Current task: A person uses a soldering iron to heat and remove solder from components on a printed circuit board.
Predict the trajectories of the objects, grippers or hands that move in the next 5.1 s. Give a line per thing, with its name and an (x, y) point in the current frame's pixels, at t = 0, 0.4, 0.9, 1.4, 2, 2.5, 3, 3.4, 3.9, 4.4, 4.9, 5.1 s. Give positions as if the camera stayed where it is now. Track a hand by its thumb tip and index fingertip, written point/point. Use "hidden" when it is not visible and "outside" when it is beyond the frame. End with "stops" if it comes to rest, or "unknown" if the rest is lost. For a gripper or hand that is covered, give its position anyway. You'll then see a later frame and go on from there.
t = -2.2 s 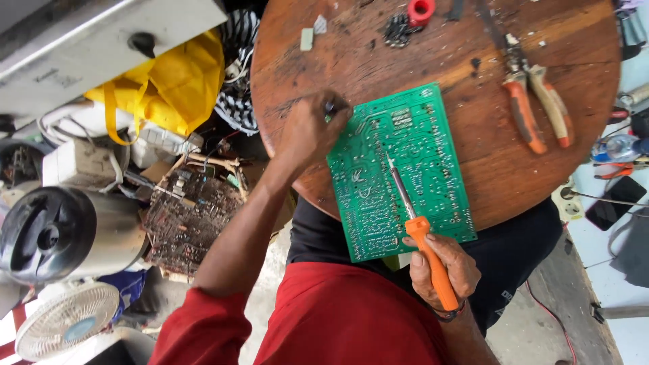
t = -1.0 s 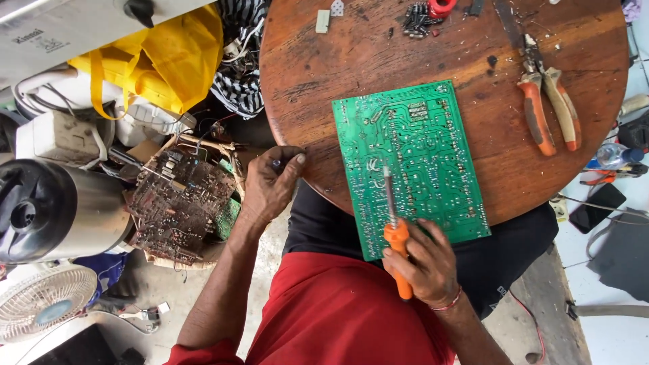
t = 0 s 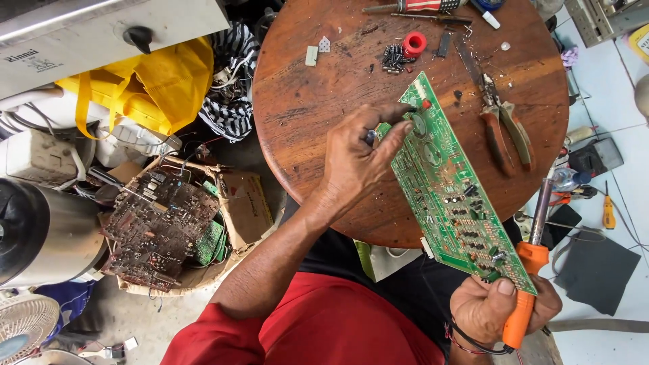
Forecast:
green printed circuit board: (449, 188) (446, 188) (437, 190) (379, 192) (385, 205) (390, 190) (419, 177) (388, 210) stops
orange-handled soldering iron: (531, 255) (521, 255) (505, 266) (415, 284) (402, 264) (402, 199) (426, 207) (395, 236) (386, 234) (381, 230) stops
small screwdriver with clear purple handle: (370, 137) (392, 132) (387, 123) (317, 155) (307, 174) (330, 142) (332, 118) (335, 98) stops
left hand: (406, 125)/(406, 114) (417, 112)/(417, 89) (409, 115)/(408, 108) (343, 140)/(342, 128) (330, 169)/(329, 170) (348, 145)/(346, 138) (394, 120)/(396, 108) (338, 171)/(335, 168) (329, 178)/(322, 179) stops
right hand: (509, 282)/(528, 278) (498, 276)/(518, 273) (481, 288)/(503, 282) (400, 294)/(404, 305) (397, 304)/(405, 282) (406, 230)/(406, 209) (430, 251)/(429, 218) (399, 268)/(401, 249) (392, 256)/(395, 238) (388, 251)/(391, 234) stops

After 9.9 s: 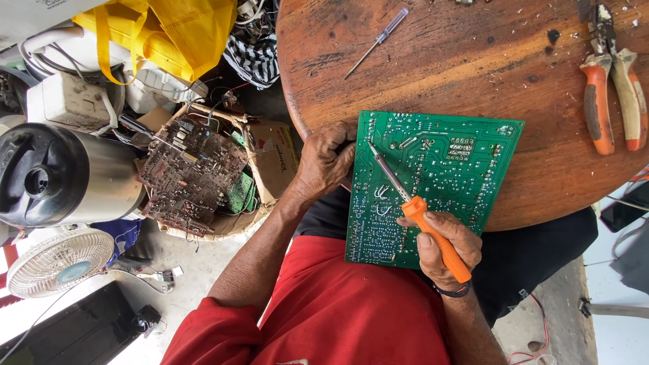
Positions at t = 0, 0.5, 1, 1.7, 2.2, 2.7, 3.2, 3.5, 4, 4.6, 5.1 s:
green printed circuit board: (427, 189) (427, 189) (427, 188) (427, 186) (428, 187) (429, 188) (428, 193) (436, 199) (437, 201) (431, 197) (394, 187)
orange-handled soldering iron: (415, 210) (415, 208) (415, 209) (412, 208) (406, 209) (414, 211) (434, 211) (443, 212) (448, 212) (470, 220) (617, 268)
left hand: (368, 141)/(358, 145) (366, 141)/(357, 142) (362, 140)/(360, 135) (360, 139)/(359, 136) (359, 139)/(358, 137) (361, 137)/(358, 135) (347, 128)/(343, 122) (394, 50)/(396, 55) (425, 1)/outside (350, 204)/(359, 212) (350, 189)/(356, 198)
right hand: (422, 234)/(426, 216) (421, 232)/(425, 214) (422, 235)/(427, 215) (420, 233)/(422, 213) (404, 233)/(410, 215) (415, 238)/(419, 220) (437, 246)/(446, 219) (442, 244)/(454, 221) (447, 245)/(459, 222) (474, 265)/(482, 235) (634, 336)/(616, 282)

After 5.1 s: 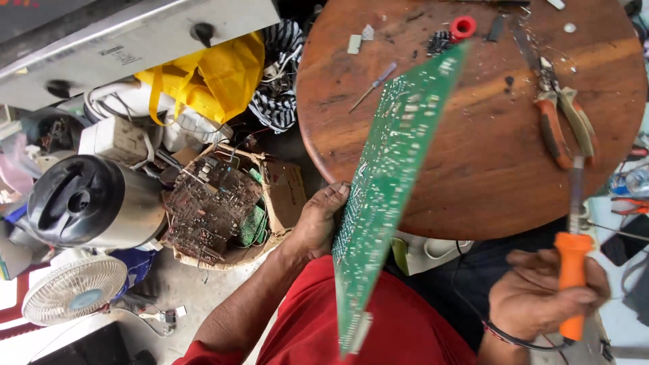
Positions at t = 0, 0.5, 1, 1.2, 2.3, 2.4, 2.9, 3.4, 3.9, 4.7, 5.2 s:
green printed circuit board: (385, 188) (339, 145) (348, 126) (362, 115) (311, 149) (328, 146) (411, 173) (410, 184) (410, 182) (411, 180) (414, 179)
orange-handled soldering iron: (573, 245) (543, 245) (542, 247) (538, 244) (432, 187) (446, 200) (516, 206) (471, 191) stops
left hand: (349, 189)/(355, 198) (371, 196)/(387, 206) (348, 196)/(368, 209) (319, 196)/(339, 207) (315, 205)/(324, 207) (330, 204)/(341, 209) (394, 221)/(415, 237) (400, 230)/(426, 250) (358, 210)/(354, 193) (374, 185)/(371, 181) (373, 181)/(370, 178)
right hand: (591, 297)/(579, 263) (555, 288)/(556, 262) (557, 289)/(551, 264) (554, 285)/(550, 261) (415, 233)/(439, 215) (429, 234)/(446, 228) (474, 231)/(503, 223) (433, 214)/(457, 199) (433, 211)/(458, 198) stops

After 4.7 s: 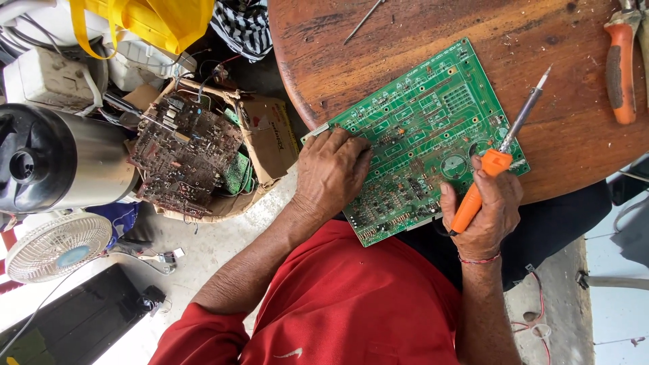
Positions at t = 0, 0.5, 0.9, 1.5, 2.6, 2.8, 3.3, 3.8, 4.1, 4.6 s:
green printed circuit board: (418, 144) (423, 144) (423, 149) (422, 145) (435, 163) (486, 126) (454, 75) (466, 89) (466, 92) (464, 98)
orange-handled soldering iron: (495, 162) (499, 162) (496, 163) (495, 161) (504, 209) outside (505, 275) (473, 267) (470, 267) (462, 267)
left hand: (371, 150)/(368, 145) (370, 147)/(367, 142) (341, 160)/(343, 148) (367, 148)/(358, 143) (353, 171)/(390, 155) (358, 182)/(393, 138) (334, 120)/(349, 91) (373, 165)/(376, 126) (375, 170)/(380, 129) (377, 168)/(380, 131)
right hand: (444, 182)/(474, 170) (445, 181)/(475, 169) (445, 181)/(474, 169) (445, 181)/(472, 169) (451, 237)/(479, 225) (545, 302)/(610, 320) (473, 312)/(492, 300) (462, 312)/(489, 290) (462, 312)/(484, 291) (454, 312)/(480, 288)

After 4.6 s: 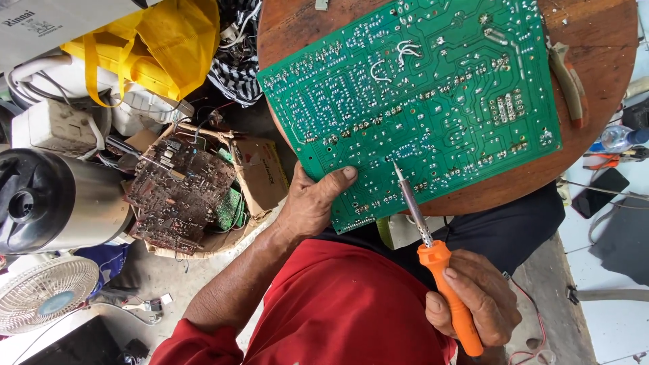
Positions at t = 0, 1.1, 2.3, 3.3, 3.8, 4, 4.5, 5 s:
green printed circuit board: (414, 112) (411, 115) (474, 162) (474, 174) (398, 93) (387, 83) (401, 108) (414, 113)
orange-handled soldering iron: (434, 255) (433, 256) (595, 293) (585, 283) (546, 277) (519, 274) (425, 268) (425, 262)
left hand: (352, 171)/(353, 143) (353, 174)/(351, 143) (362, 195)/(380, 181) (372, 201)/(370, 191) (344, 174)/(326, 148) (340, 165)/(340, 150) (340, 158)/(336, 145) (345, 156)/(349, 142)
right hand: (432, 297)/(451, 272) (435, 298)/(451, 273) (599, 345)/(608, 311) (587, 332)/(599, 303) (549, 328)/(559, 293) (525, 318)/(541, 291) (429, 308)/(441, 284) (428, 303)/(444, 276)

